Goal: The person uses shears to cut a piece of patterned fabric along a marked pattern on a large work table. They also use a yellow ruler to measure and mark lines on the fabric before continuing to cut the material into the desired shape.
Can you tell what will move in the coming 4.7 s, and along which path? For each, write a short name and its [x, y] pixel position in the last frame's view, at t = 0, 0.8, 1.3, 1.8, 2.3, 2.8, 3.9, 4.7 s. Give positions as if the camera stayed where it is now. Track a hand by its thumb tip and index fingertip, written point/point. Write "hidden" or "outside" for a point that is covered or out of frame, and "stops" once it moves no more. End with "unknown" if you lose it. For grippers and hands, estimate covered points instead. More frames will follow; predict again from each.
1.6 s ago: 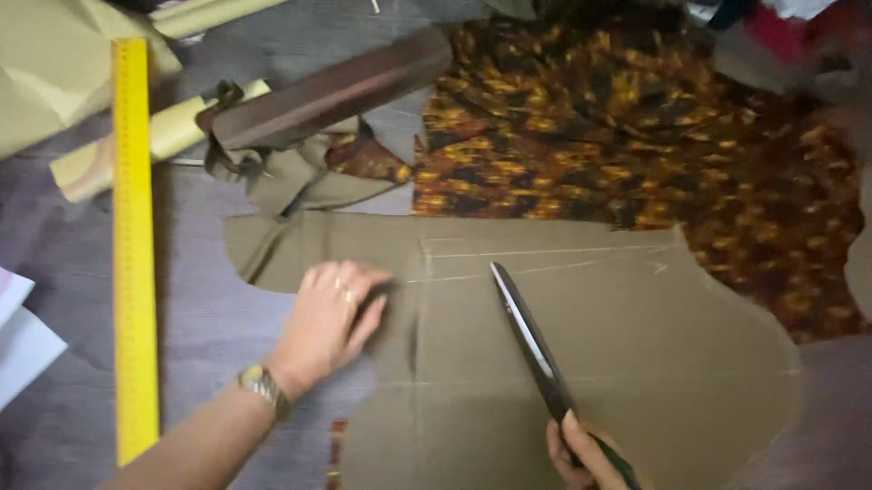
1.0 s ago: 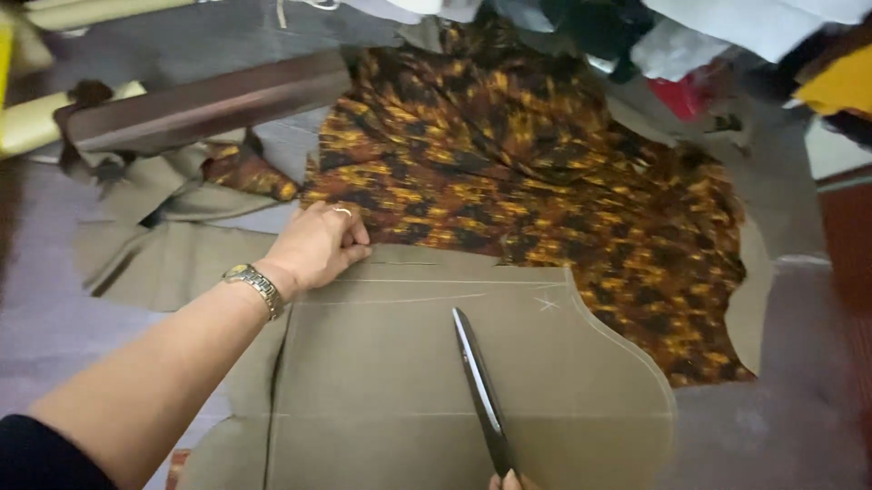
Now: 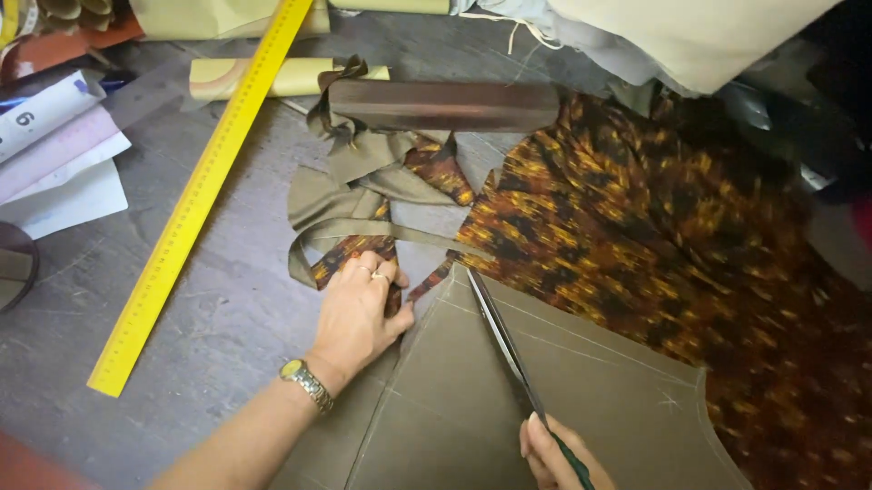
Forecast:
green-handled tailor's shears: [531, 397] hidden hidden [456, 425] [314, 298] [271, 235] [273, 258] [273, 258]
yellow ruler: [207, 184] [207, 184] [207, 184] [207, 184] [179, 166] [182, 130] [143, 185] [143, 185]
olive fabric offcuts: [347, 265] [319, 299] [349, 262] outside [402, 61] stops
left hand: [412, 306]/[401, 286] [322, 452]/[329, 338] [311, 246]/[333, 217] [373, 48]/outside [178, 236]/[193, 180] [165, 224]/[184, 173] outside [150, 440]/[155, 412]

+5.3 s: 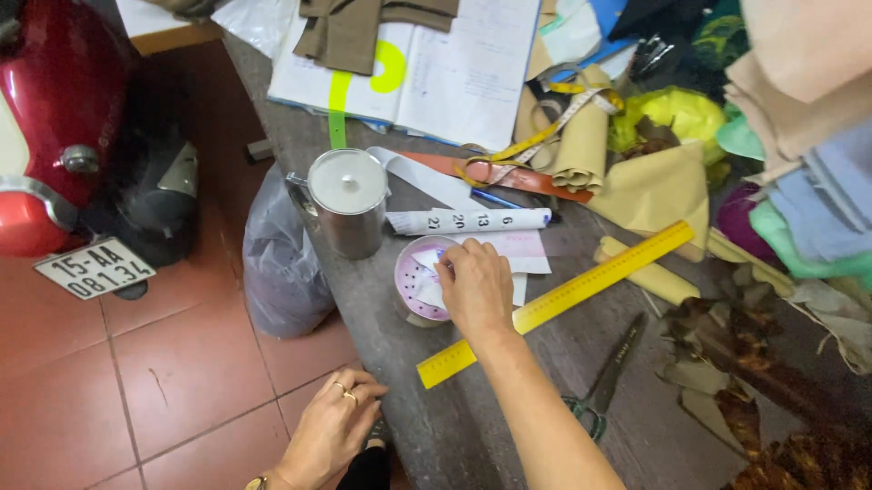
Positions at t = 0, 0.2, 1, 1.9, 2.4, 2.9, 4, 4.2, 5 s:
yellow ruler: [559, 301] [559, 301] [559, 301] [559, 301] [589, 296] [592, 378] outside outside outside
white tailor's chalk: hidden hidden [426, 289] [558, 357] outside outside outside outside outside
orange and brown patterned fabric: [824, 465] [824, 465] [824, 465] [824, 465] [824, 465] [824, 465] outside outside outside
left hand: [377, 404]/[386, 391] [373, 392]/[383, 384] [382, 389]/[392, 382] [471, 394]/[485, 381] [489, 362]/[501, 310] [466, 444]/[473, 397] outside outside outside
right hand: [441, 265]/[445, 264] [437, 261]/[440, 261] [424, 301]/[437, 285] [561, 360]/[567, 359] outside outside outside outside outside

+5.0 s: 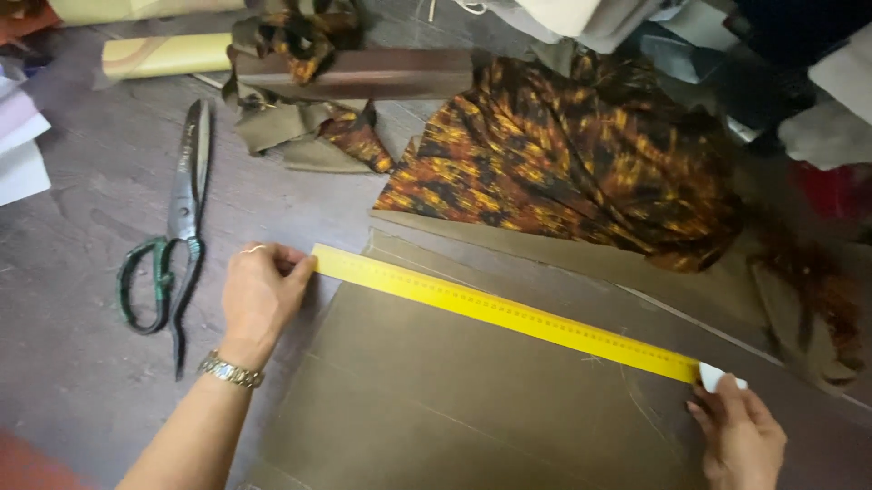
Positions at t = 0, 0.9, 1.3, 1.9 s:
white tailor's chalk: [718, 377] [726, 399] stops
left hand: [307, 263]/[306, 267] [307, 247]/[299, 259] stops
right hand: [726, 378]/[720, 382] [735, 395]/[721, 405] stops

